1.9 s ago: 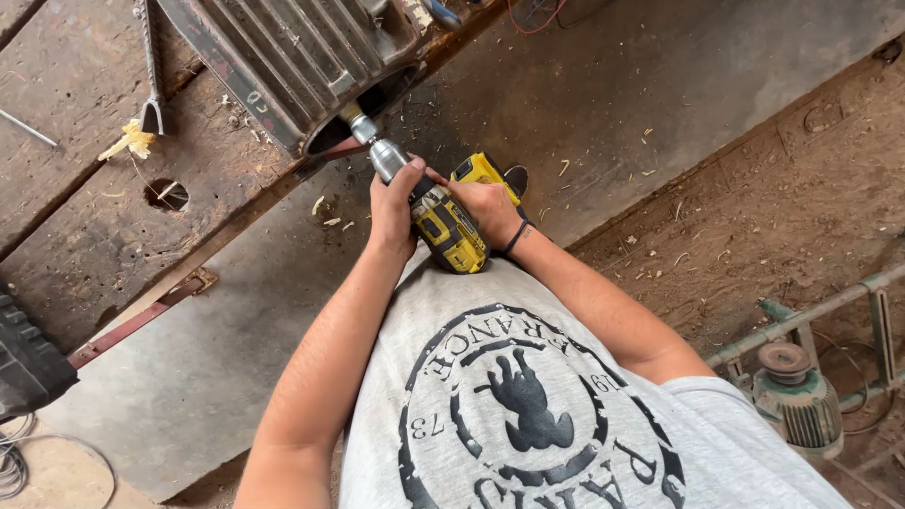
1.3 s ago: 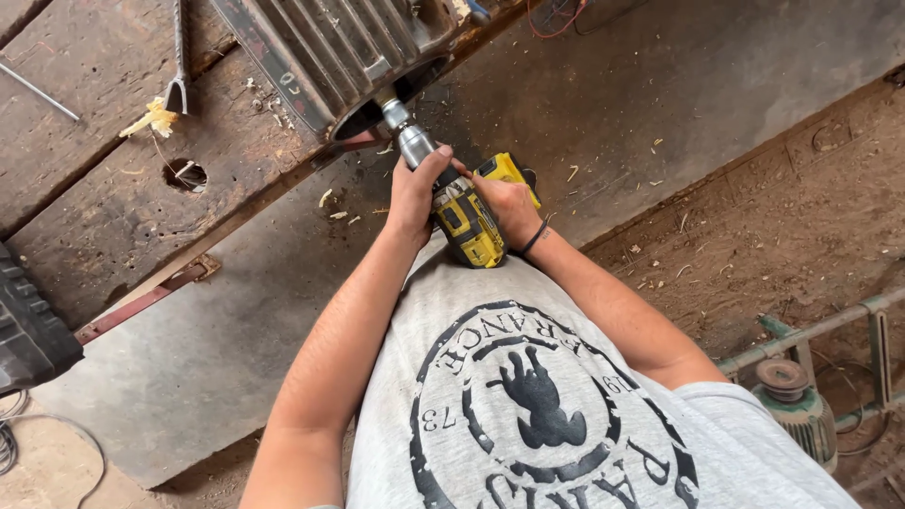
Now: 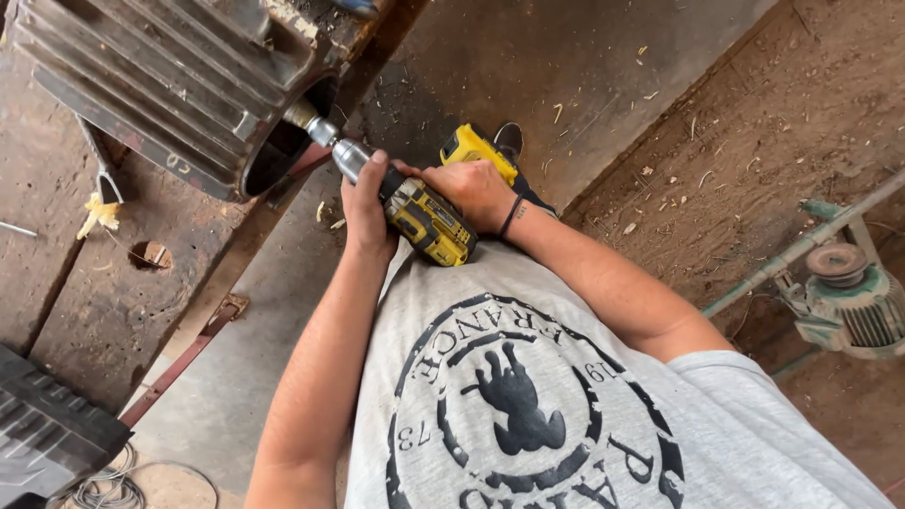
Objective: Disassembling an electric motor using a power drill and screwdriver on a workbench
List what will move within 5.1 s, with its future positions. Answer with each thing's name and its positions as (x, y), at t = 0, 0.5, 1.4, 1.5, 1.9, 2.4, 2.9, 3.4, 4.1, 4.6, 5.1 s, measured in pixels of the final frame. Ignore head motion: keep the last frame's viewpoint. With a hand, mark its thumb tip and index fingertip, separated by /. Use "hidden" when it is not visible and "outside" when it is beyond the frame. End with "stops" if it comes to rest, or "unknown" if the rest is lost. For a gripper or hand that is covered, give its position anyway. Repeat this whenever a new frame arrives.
yellow cordless drill with wire brush: (423, 215) (408, 227) (414, 217) (415, 218) (422, 209) (422, 195) (420, 198) (430, 197) (439, 193) (501, 174) outside
finned electric motor housing: (181, 82) (181, 82) (181, 82) (181, 82) (181, 82) (181, 82) (181, 82) (181, 82) (181, 82) (181, 82) (251, 88)
left hand: (381, 152)/(385, 158) (368, 168)/(369, 167) (386, 150)/(388, 144) (389, 146)/(393, 141) (395, 138)/(399, 134) (398, 117)/(400, 118) (382, 129)/(385, 139) (376, 134)/(380, 145) (368, 138)/(375, 148) (428, 163)/(412, 155) (234, 97)/(166, 26)
right hand: (428, 185)/(428, 183) (412, 197)/(407, 196) (432, 179)/(427, 182) (434, 180)/(431, 181) (441, 169)/(438, 168) (445, 157)/(445, 154) (437, 169)/(440, 167) (438, 167)/(438, 167) (436, 170)/(436, 169) (490, 170)/(478, 149) outside

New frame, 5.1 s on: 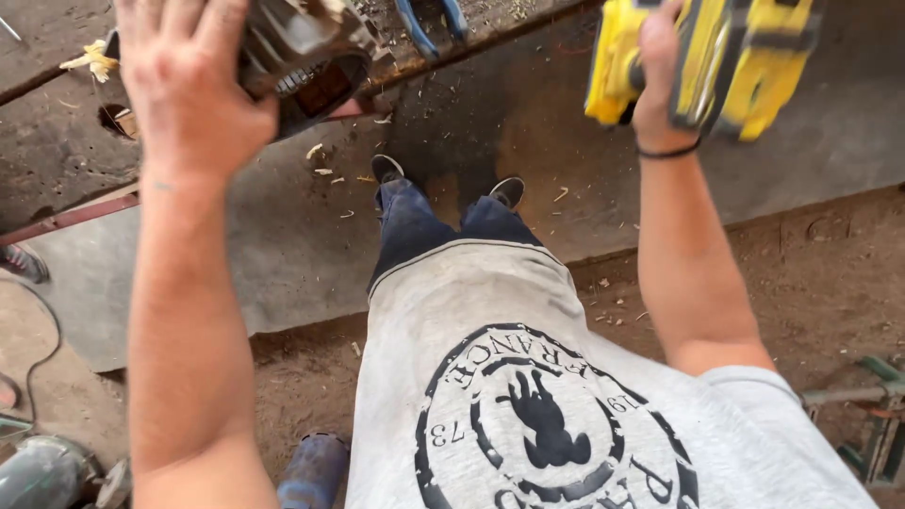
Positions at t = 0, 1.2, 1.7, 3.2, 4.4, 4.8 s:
yellow cordless drill with wire brush: (721, 64) outside stops
finned electric motor housing: (290, 57) outside outside outside (126, 10) outside
left hand: (267, 60)/outside outside outside outside outside outside
right hand: (717, 47)/(697, 14) outside (469, 70)/(478, 56) (287, 97)/(283, 89) unknown

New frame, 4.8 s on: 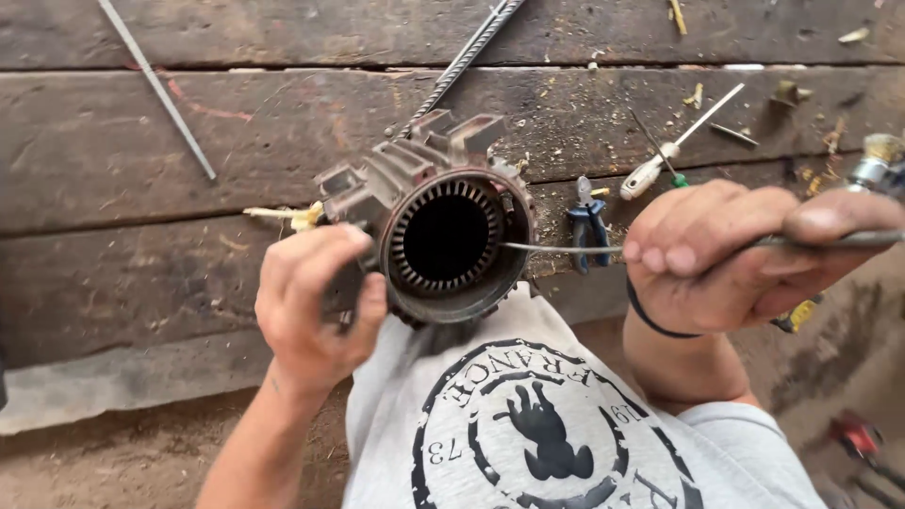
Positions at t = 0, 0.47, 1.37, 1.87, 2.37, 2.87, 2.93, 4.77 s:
finned electric motor housing: (431, 226) (420, 185) (389, 185) (395, 200) (390, 210) (396, 200) (396, 201) (393, 209)
thin metal rod with bent tip: (679, 247) (598, 191) (488, 253) (550, 276) (631, 315) (544, 279) (575, 292) (526, 310)
left hand: (374, 275)/(360, 242) (394, 180)/(406, 175) (378, 186)/(397, 181) (375, 187)/(389, 181) (372, 193)/(388, 184) (368, 191)/(386, 185) (369, 193)/(385, 186) (363, 199)/(379, 195)
right hand: (788, 253)/(772, 222) (747, 241)/(658, 245) (576, 313)/(555, 315) (617, 329)/(601, 333) (620, 333)/(621, 304) (588, 305)/(585, 316) (713, 356)/(667, 359) (660, 432)/(587, 375)

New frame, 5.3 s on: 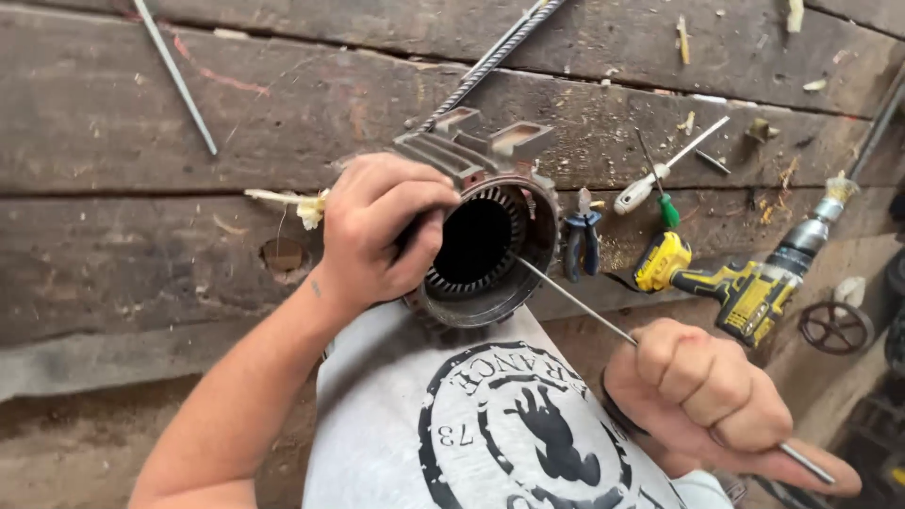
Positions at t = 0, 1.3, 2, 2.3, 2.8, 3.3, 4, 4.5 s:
thin metal rod with bent tip: (658, 356) (594, 293) (692, 284) (718, 302) (601, 256) (672, 299) (646, 278) (633, 292)
right hand: (694, 425)/(714, 391) (716, 334)/(626, 325) (876, 337)/(807, 339) (881, 393)/(842, 374) (723, 308)/(677, 298) (863, 412)/(720, 360) (672, 300)/(760, 357) (726, 358)/(637, 322)

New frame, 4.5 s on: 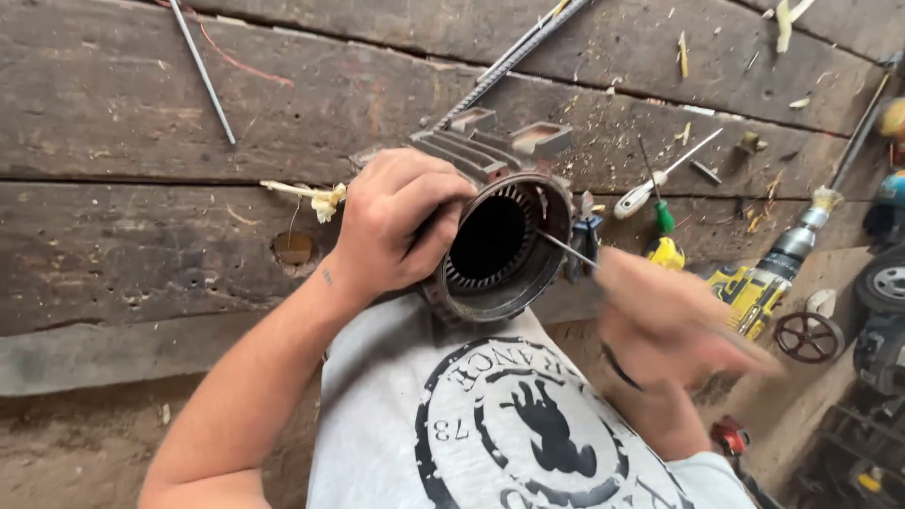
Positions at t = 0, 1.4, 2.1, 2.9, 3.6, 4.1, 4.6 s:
finned electric motor housing: (481, 223) (475, 223) (486, 215) (485, 220) (488, 230) (490, 235) (514, 252)
thin metal rod with bent tip: (643, 290) (633, 282) (675, 282) (683, 288) (636, 266) (746, 301) (743, 331)
left hand: (458, 205)/(472, 197) (451, 197)/(470, 191) (452, 196)/(471, 189) (463, 193)/(477, 183) (453, 191)/(471, 189) (486, 171)/(487, 142) (490, 201)/(508, 186)
right hand: (735, 349)/(645, 320) (722, 330)/(655, 312) (832, 331)/(726, 315) (690, 263)/(611, 271) (718, 307)/(743, 323) outside/(836, 390) (742, 380)/(702, 345)

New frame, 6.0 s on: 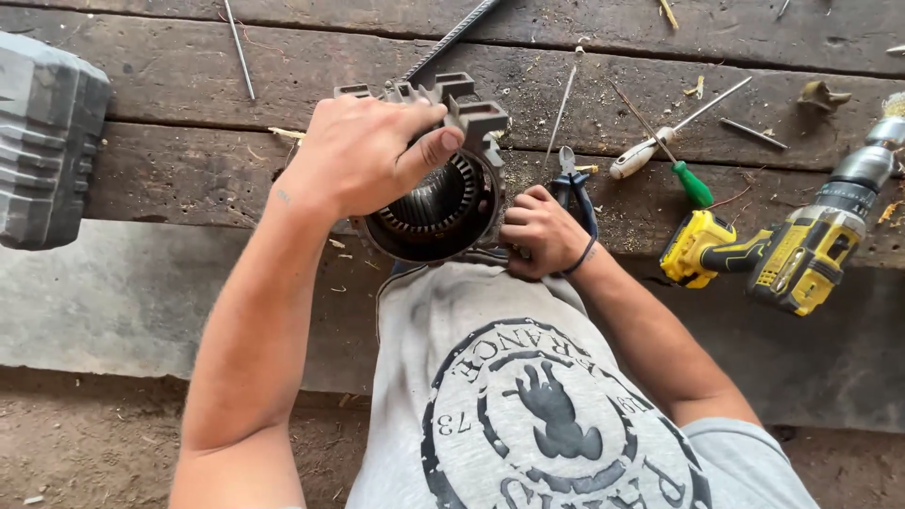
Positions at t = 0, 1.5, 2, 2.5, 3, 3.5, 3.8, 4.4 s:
finned electric motor housing: (421, 173) (425, 172) (425, 148) (420, 129) (400, 77) (488, 122) (507, 93) (521, 163)
thin metal rod with bent tip: (557, 130) (634, 331) (551, 326) (686, 223) (559, 70) (559, 70) (559, 70) hidden
left hand: (461, 139)/(444, 134) (461, 150)/(458, 119) (460, 171)/(454, 130) (400, 136)/(397, 127) (448, 122)/(466, 103) (549, 87)/(576, 89) (562, 84)/(572, 76) (607, 238)/(615, 223)
right hand: (511, 253)/(517, 243) (651, 346)/(622, 321) (548, 325)/(531, 308) (726, 222)/(691, 209) (580, 131)/(586, 96) (478, 225)/(489, 236) (513, 230)/(512, 226) (716, 245)/(760, 235)

